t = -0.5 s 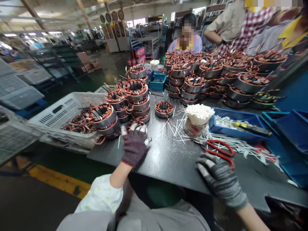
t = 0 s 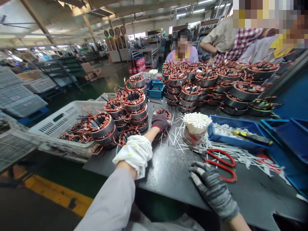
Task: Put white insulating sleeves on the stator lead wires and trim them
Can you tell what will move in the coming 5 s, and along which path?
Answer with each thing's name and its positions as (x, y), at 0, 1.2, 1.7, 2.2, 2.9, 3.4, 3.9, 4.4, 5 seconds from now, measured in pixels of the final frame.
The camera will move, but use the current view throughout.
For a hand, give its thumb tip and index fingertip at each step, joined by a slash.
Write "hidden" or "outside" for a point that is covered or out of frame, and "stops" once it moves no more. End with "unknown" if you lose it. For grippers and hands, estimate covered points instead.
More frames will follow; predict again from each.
copper-wound stator: (162, 118) (168, 164) (166, 165) (170, 162) (171, 160) (171, 162) stops
white insulating sleeve: hidden hidden hidden hidden hidden (190, 177) (183, 188) (177, 181) (178, 174)
left hand: (171, 121)/(166, 120) (163, 170)/(166, 167) (163, 212)/(171, 207) (166, 175)/(172, 171) (172, 175)/(175, 169) (171, 178)/(176, 169) (174, 179)/(175, 168) (172, 171)/(168, 154) (175, 177)/(179, 171)
right hand: (194, 175)/(191, 169) (187, 166)/(184, 156) (169, 179)/(167, 173) (199, 142)/(197, 142) (218, 124)/(220, 125) (202, 216)/(199, 219) (194, 216)/(187, 213) (181, 190)/(176, 185) (181, 179)/(182, 181)

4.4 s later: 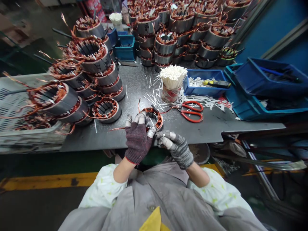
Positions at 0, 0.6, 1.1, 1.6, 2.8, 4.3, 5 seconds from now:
white insulating sleeve: (157, 133) (158, 127) (159, 130) hidden (155, 129) (174, 112) (153, 99)
left hand: (152, 127)/(146, 114) (155, 130)/(158, 125) (155, 133)/(160, 126) (156, 133)/(160, 127) (151, 133)/(152, 130) (152, 137)/(158, 134) (151, 131)/(154, 125)
right hand: (160, 138)/(157, 136) (160, 130)/(161, 132) (161, 131)/(162, 133) (161, 131)/(158, 130) (164, 129)/(160, 138) (181, 82)/(181, 82) (186, 125)/(181, 121)

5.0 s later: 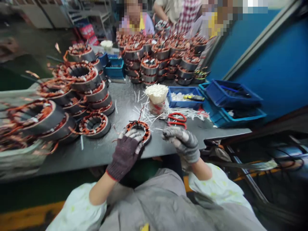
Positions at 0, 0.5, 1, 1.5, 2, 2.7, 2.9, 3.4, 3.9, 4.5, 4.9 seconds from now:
white insulating sleeve: (159, 130) (148, 148) (147, 144) (147, 140) (150, 138) (155, 138) (156, 138) (158, 125) (155, 117) (155, 112) (154, 112)
white insulating sleeve: hidden hidden hidden hidden hidden hidden hidden hidden hidden (147, 148) (141, 143)
left hand: (140, 144)/(143, 139) (141, 143)/(142, 140) (142, 140)/(143, 137) (143, 142)/(144, 139) (144, 142)/(145, 139) (144, 143)/(143, 141) (130, 148)/(134, 138) (132, 149)/(140, 142) (135, 148)/(142, 141) (138, 145)/(143, 138) (138, 143)/(141, 135)
right hand: (170, 137)/(165, 133) (160, 166)/(150, 167) (149, 143)/(150, 143) (148, 141)/(148, 142) (149, 133)/(150, 139) (142, 133)/(140, 132) (142, 142)/(137, 136) (155, 123)/(152, 120) (172, 89)/(172, 91) (160, 165)/(155, 168) (150, 154)/(144, 156)

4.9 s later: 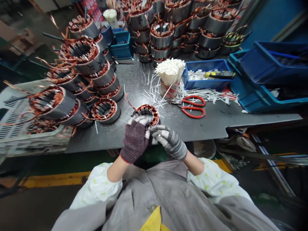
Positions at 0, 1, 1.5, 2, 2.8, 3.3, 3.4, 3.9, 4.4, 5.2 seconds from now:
red-handled scissors: (191, 106) (191, 106) (191, 106) (191, 106) (191, 106) (191, 106) (191, 106) (191, 106) (189, 107) (188, 124)
white insulating sleeve: (165, 94) (166, 93) (166, 92) (166, 93) (165, 93) (166, 95) (167, 97) (161, 91) (154, 114) (144, 114)
white insulating sleeve: (151, 129) (160, 136) (154, 132) (156, 127) hidden hidden hidden hidden (172, 110) (169, 112)
left hand: (148, 129)/(150, 121) (148, 127)/(143, 114) (151, 126)/(143, 113) (151, 126)/(153, 122) (153, 131)/(155, 124) (153, 130)/(152, 124) (153, 129)/(153, 125) (151, 133)/(152, 130) (152, 129)/(150, 129) (143, 126)/(143, 125)
right hand: (160, 141)/(154, 143) (155, 136)/(154, 132) (160, 139)/(153, 137) (157, 129)/(159, 128) (155, 128)/(157, 130) (153, 125)/(156, 126) (157, 120)/(159, 122) (153, 115)/(155, 124) (183, 102)/(190, 101) (184, 125)/(183, 114)

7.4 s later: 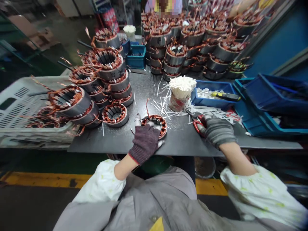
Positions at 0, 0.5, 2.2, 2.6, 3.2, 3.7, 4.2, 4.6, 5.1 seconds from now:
copper-wound stator: (154, 127) (117, 111) (110, 112) stops
copper-wound stator: (160, 36) (160, 36) (160, 36) (159, 45) (157, 60) (156, 51) (153, 63) (158, 66) (160, 77)
stack of copper-wound stators: (157, 58) (157, 58) (157, 58) (156, 69) (155, 85) (153, 75) (154, 78) (163, 84) (154, 89)
left hand: (165, 142)/(161, 131) (130, 121)/(123, 114) unknown
right hand: (198, 122)/(204, 122) (168, 133)/(168, 122) unknown

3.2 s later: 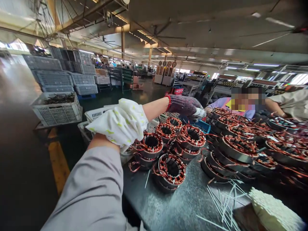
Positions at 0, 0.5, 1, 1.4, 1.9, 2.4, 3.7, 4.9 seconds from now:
copper-wound stator: (237, 149) (243, 145) (231, 149) (245, 162) (277, 199) outside outside outside
stack of copper-wound stators: (222, 168) (234, 165) (234, 169) (272, 203) hidden hidden hidden hidden

